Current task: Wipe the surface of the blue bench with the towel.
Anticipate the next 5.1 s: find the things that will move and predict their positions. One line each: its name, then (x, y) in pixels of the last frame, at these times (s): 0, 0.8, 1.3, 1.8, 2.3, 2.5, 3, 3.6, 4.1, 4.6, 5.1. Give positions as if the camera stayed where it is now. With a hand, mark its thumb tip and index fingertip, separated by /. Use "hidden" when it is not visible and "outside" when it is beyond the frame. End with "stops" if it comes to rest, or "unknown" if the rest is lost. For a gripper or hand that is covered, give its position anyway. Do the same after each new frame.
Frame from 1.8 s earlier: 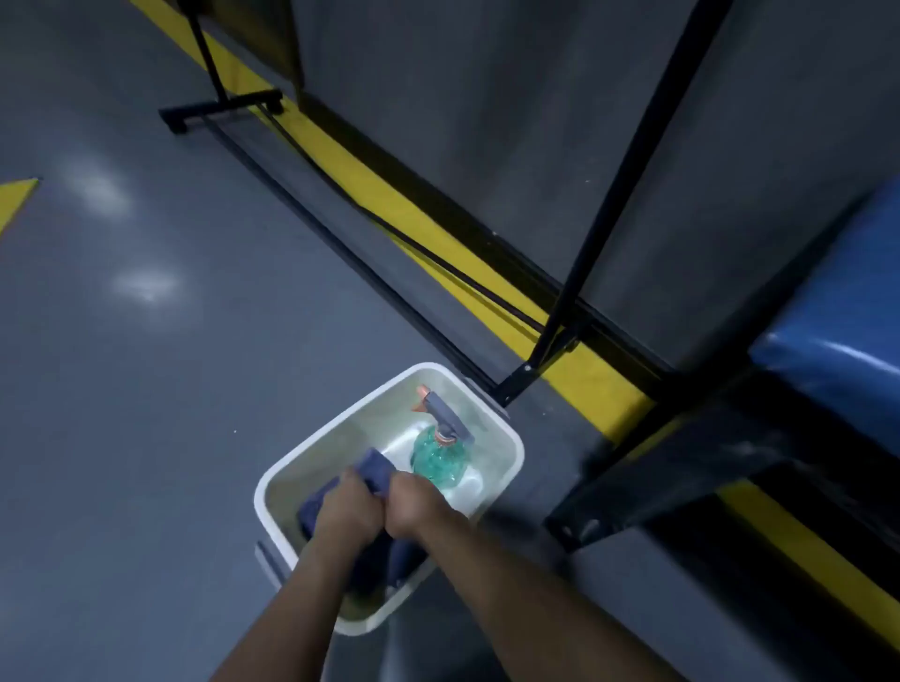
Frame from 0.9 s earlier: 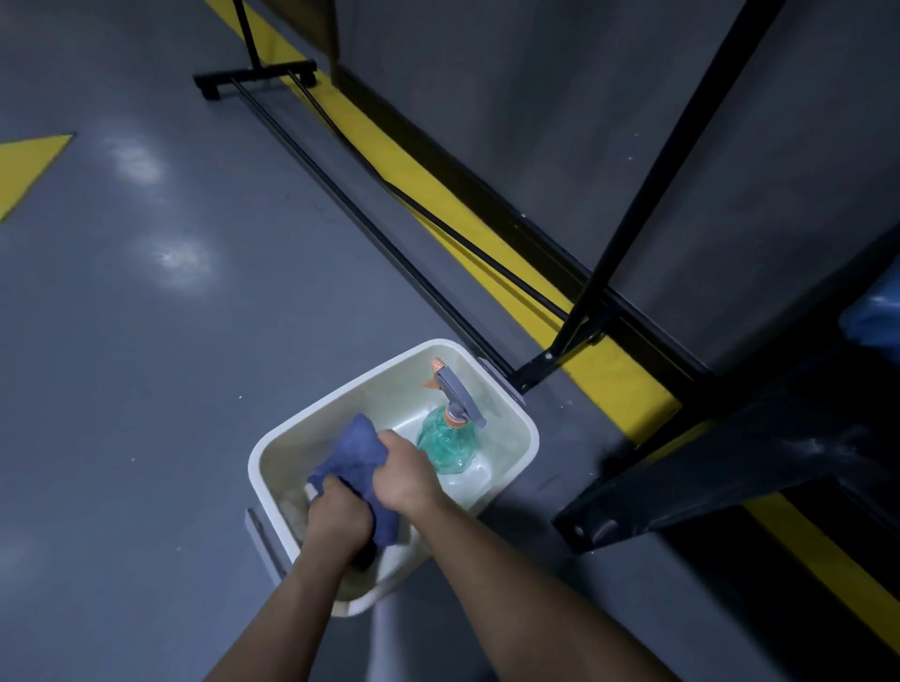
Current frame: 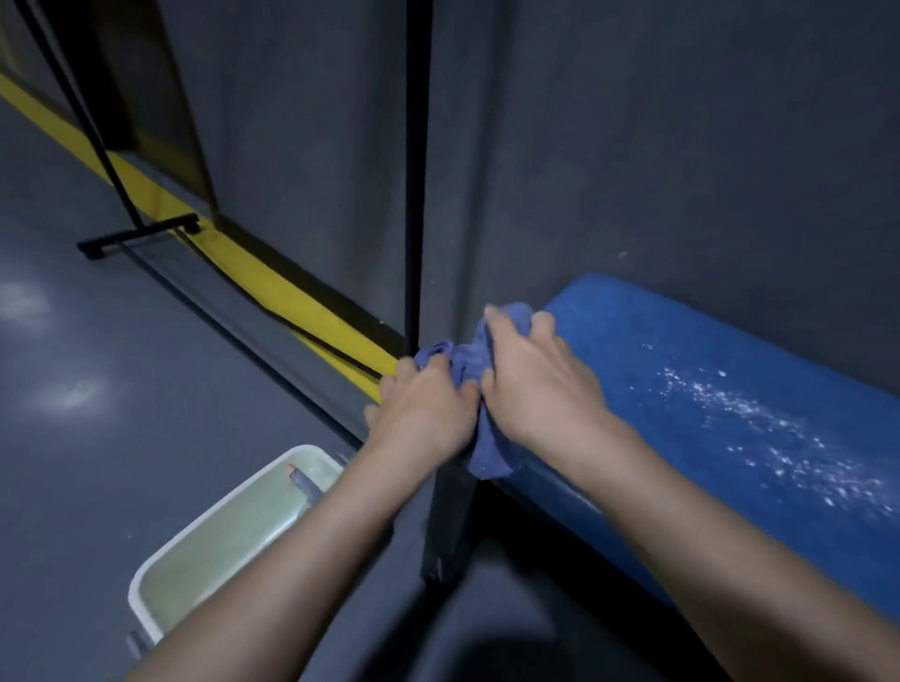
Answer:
purple-blue towel: (474, 373) (533, 306) (526, 312) (607, 278) (616, 286) (605, 293) (629, 354) (666, 376) (690, 351) (834, 370) outside
left hand: (468, 367)/(446, 359) (494, 359)/(479, 336) (515, 349)/(501, 358) (508, 363)/(502, 359) (513, 350)/(504, 363) (509, 356)/(502, 364) (581, 360)/(574, 308) (601, 391)/(596, 337) (653, 397)/(650, 338) (674, 408)/(694, 358) (682, 421)/(701, 378)
right hand: (487, 364)/(494, 294) (535, 320)/(536, 310) (513, 318)/(527, 304) (628, 301)/(618, 283) (598, 297)/(622, 292) (606, 305)/(584, 285) (608, 386)/(587, 377) (654, 415)/(633, 397) (672, 391)/(659, 362) (793, 417)/(809, 382) outside

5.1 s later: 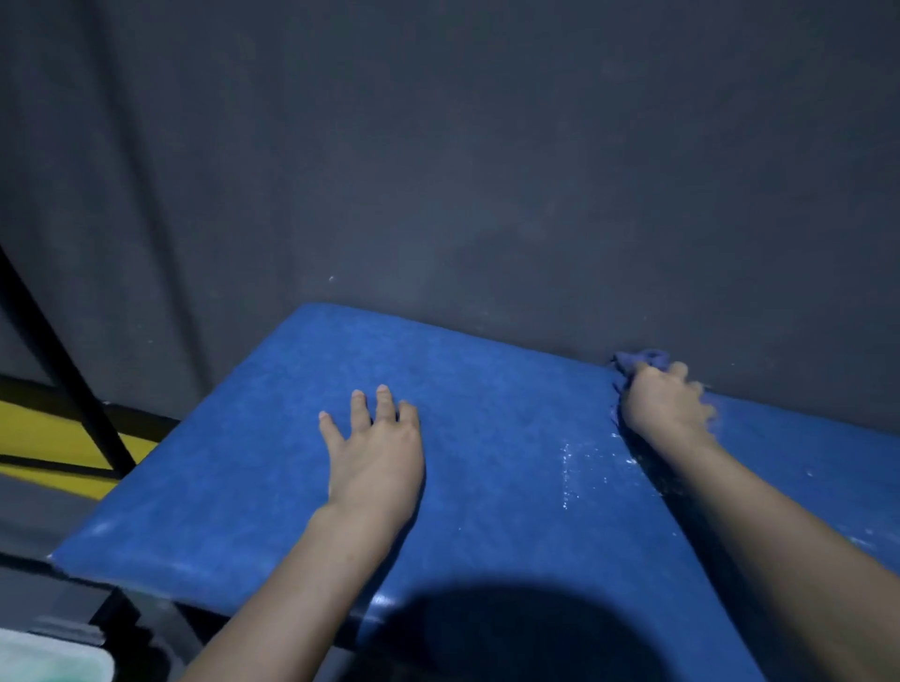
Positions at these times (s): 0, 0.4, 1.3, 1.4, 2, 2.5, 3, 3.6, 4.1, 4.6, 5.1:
purple-blue towel: (644, 364) (612, 357) (529, 409) (514, 422) (487, 475) (594, 513) outside outside outside (843, 424) (773, 398)
left hand: (378, 446)/(395, 394) (421, 436)/(448, 385) (456, 446)/(462, 431) (441, 441)/(456, 429) (442, 398)/(437, 389) (534, 435)/(529, 398) (727, 577)/(684, 505) (793, 562)/(725, 478) (792, 568)/(717, 478) (788, 568)/(717, 485) (853, 533)/(790, 494)
right hand: (623, 397)/(633, 366) (609, 388)/(598, 354) (526, 477)/(522, 409) (517, 488)/(501, 424) (409, 520)/(402, 476) (569, 604)/(539, 560) outside/(897, 569) outside outside (840, 472)/(824, 426) (766, 439)/(759, 397)

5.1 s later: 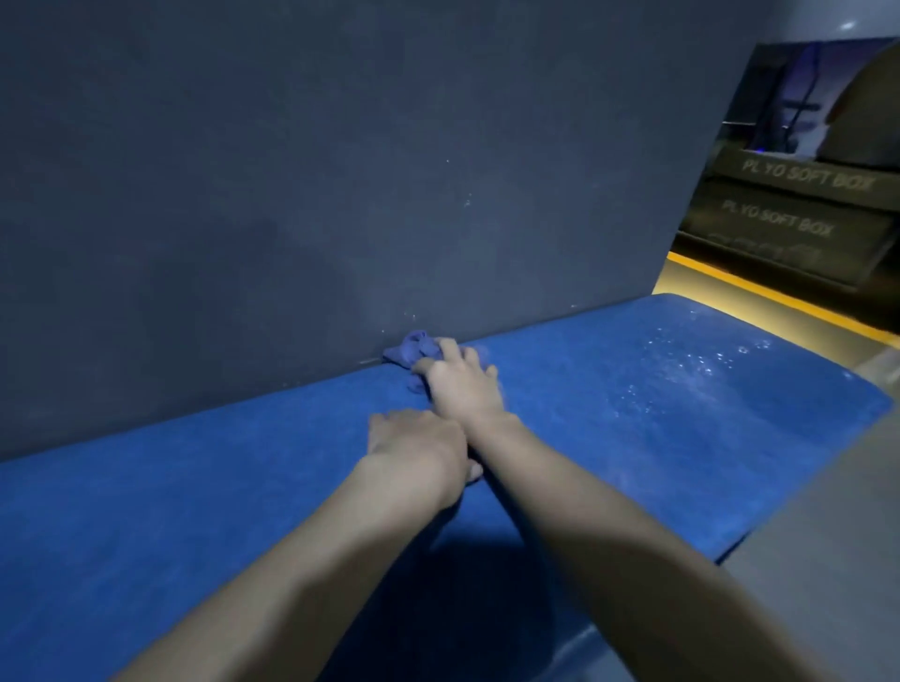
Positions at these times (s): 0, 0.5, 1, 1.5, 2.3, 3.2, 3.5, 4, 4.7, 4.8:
purple-blue towel: (419, 352) (551, 358) (690, 383) (705, 369) (662, 349) (632, 335) (632, 331) (642, 314) (593, 307) (609, 301)
left hand: (483, 461)/(446, 443) (570, 459)/(539, 398) (565, 466)/(523, 438) (670, 456)/(621, 388) (688, 439)/(630, 379) (682, 436)/(627, 391) (674, 406)/(601, 343) (665, 410)/(590, 347) (639, 400)/(604, 329) (634, 398)/(609, 334)
right hand: (428, 393)/(410, 355) (549, 397)/(545, 367) (678, 408)/(677, 393) (712, 401)/(696, 383) (678, 373)/(661, 360) (648, 356)/(624, 345) (637, 354)/(623, 339) (654, 335)/(638, 325) (602, 326)/(589, 320) (617, 315)/(605, 314)

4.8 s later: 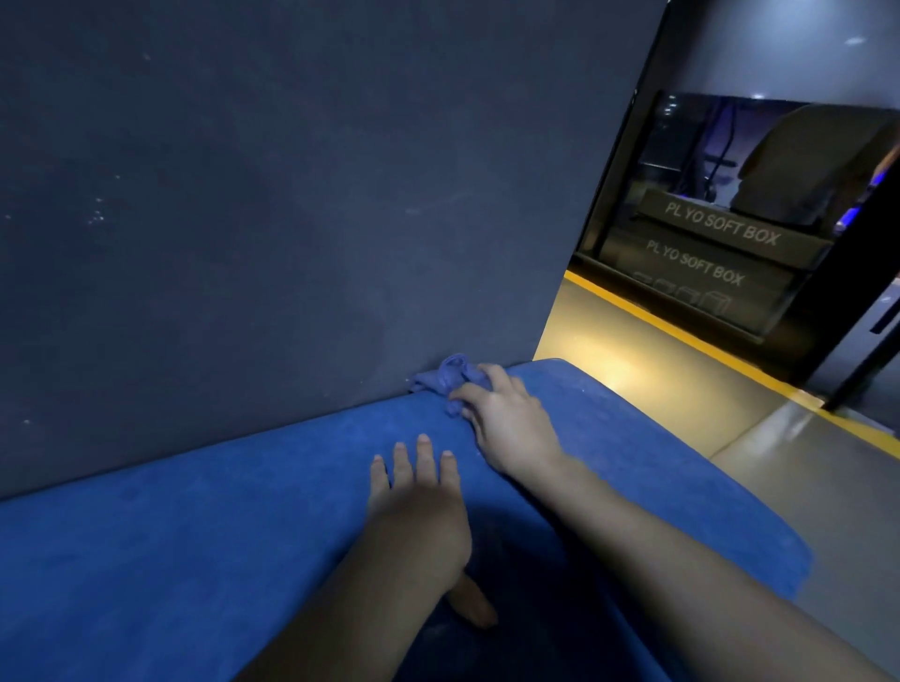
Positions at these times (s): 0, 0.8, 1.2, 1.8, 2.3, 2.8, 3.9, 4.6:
purple-blue towel: (456, 378) (778, 506) (816, 575) (722, 488) (712, 489) (787, 518) (484, 436) (341, 410)
left hand: (457, 558)/(442, 436) (459, 599)/(436, 447) (463, 607)/(436, 447) (497, 598)/(496, 469) (553, 648)/(511, 506) (551, 643)/(513, 507) outside/(328, 528) outside/(323, 515)
right hand: (464, 403)/(452, 396) (706, 450)/(695, 466) (790, 519)/(791, 526) (691, 507)/(684, 490) (688, 520)/(684, 497) (772, 534)/(756, 515) (467, 467)/(476, 423) (326, 443)/(325, 414)

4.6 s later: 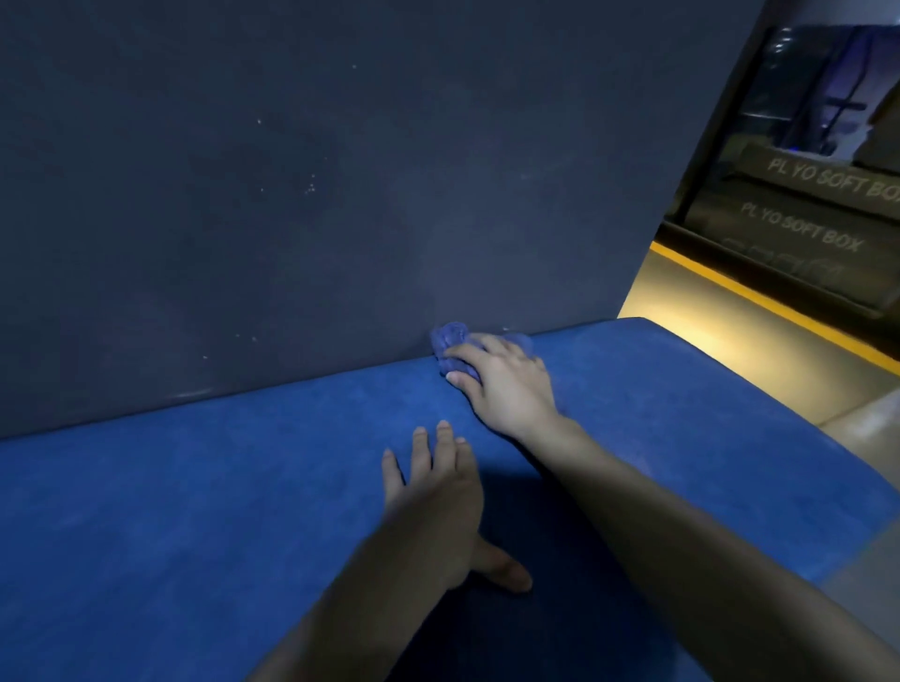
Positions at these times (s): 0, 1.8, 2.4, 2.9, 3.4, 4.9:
purple-blue towel: (461, 346) outside outside outside outside outside
left hand: (520, 573)/(455, 420) outside outside outside unknown
right hand: (451, 370)/(447, 350) outside outside outside outside unknown

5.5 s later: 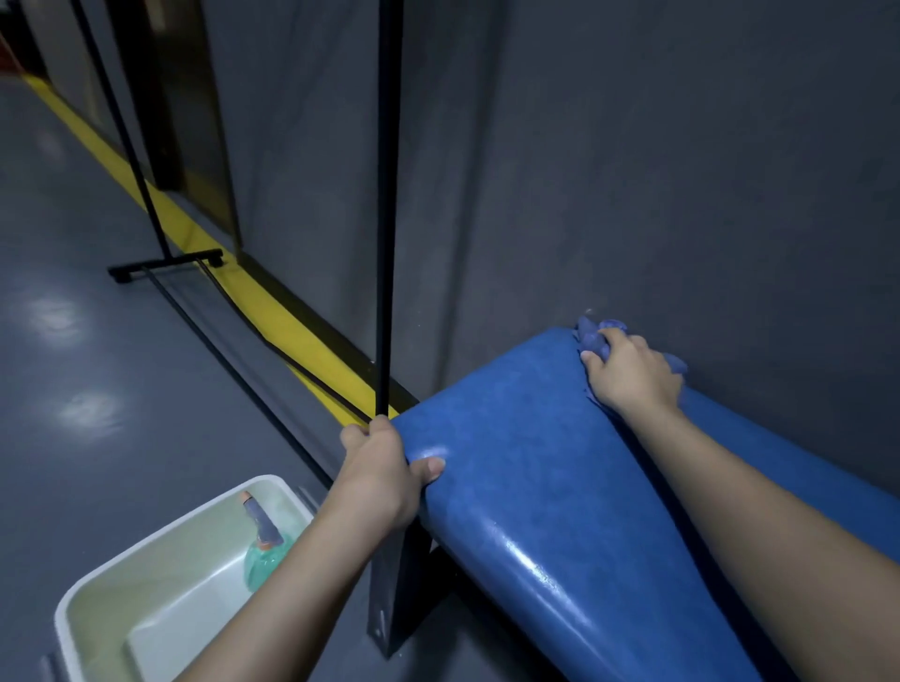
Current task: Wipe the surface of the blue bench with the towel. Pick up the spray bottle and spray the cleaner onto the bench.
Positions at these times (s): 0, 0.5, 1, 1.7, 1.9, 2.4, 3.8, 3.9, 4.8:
purple-blue towel: (605, 342) (433, 375) (483, 401) (376, 530) (380, 576) outside outside outside outside
green spray bottle: (267, 555) (267, 555) (267, 555) (267, 555) (267, 555) (267, 555) (267, 555) (267, 555) (243, 560)
left hand: (432, 442)/(392, 425) (432, 452)/(396, 440) (363, 453)/(382, 422) (279, 550)/(304, 565) (313, 565)/(343, 577) (290, 667)/(324, 677) outside outside outside/(229, 651)
right hand: (589, 353)/(604, 338) (431, 362)/(435, 366) (407, 405)/(407, 383) (339, 555)/(328, 550) (328, 633)/(321, 604) outside/(291, 680) outside outside (248, 528)/(249, 523)

